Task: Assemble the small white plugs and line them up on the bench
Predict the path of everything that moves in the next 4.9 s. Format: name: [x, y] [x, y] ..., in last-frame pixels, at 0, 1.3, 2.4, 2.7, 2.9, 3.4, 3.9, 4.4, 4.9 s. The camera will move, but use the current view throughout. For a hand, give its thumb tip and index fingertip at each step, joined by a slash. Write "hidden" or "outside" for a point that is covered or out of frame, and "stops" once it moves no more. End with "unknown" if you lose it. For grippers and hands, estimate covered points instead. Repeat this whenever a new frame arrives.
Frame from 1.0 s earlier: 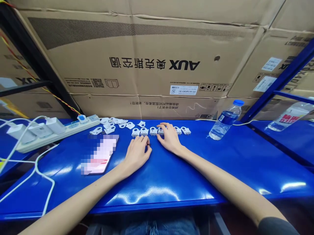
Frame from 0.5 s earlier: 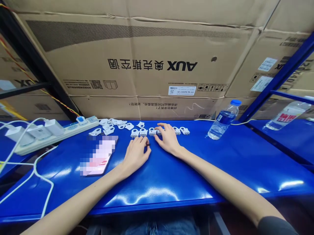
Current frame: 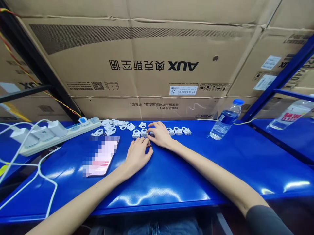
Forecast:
small white plug with ring tab: [144, 133] [160, 138] stops
left hand: [150, 146]/[149, 148] [149, 142]/[150, 145] [151, 140]/[154, 139] [153, 141]/[155, 137] [153, 141]/[155, 139] [153, 141]/[155, 141] stops
right hand: [147, 135]/[147, 133] [164, 142]/[162, 141] [164, 142]/[162, 140] [164, 142]/[162, 141] stops

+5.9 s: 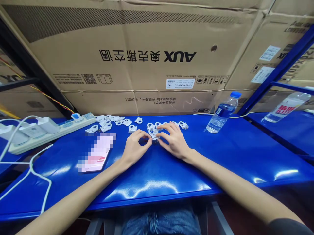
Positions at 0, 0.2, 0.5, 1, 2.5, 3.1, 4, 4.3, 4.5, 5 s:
small white plug with ring tab: [154, 134] [154, 134] [153, 135] [153, 135] [151, 126] [141, 128] stops
small white plug with ring tab: [132, 129] [132, 129] [132, 129] [132, 129] [132, 129] [132, 129] [132, 129] [131, 130] [129, 125] [160, 132]
left hand: [151, 138]/[151, 139] [151, 138]/[151, 139] [150, 137]/[150, 139] [148, 136]/[148, 138] [145, 141]/[145, 139] [146, 142]/[147, 144] [145, 142]/[146, 144] [145, 142]/[145, 144] [145, 142]/[146, 143] [142, 137]/[147, 139]
right hand: [159, 138]/[156, 137] [158, 138]/[156, 137] [159, 138]/[156, 136] [159, 138]/[156, 136] [158, 129]/[156, 128] [142, 128]/[143, 128] [134, 130]/[133, 128] [133, 131]/[133, 130] [133, 127]/[132, 126] [164, 136]/[163, 135]

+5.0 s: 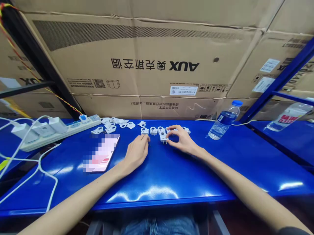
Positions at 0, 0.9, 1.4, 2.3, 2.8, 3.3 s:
small white plug with ring tab: [163, 136] [162, 145] [161, 145] [160, 141] stops
left hand: [146, 140]/[150, 142] [146, 143]/[149, 144] [150, 148]/[150, 149] [155, 141]/[157, 142] [158, 142]/[158, 140] [158, 140]/[158, 137]
right hand: [167, 140]/[166, 139] [166, 149]/[164, 148] [165, 149]/[163, 147] [165, 146]/[162, 145] stops

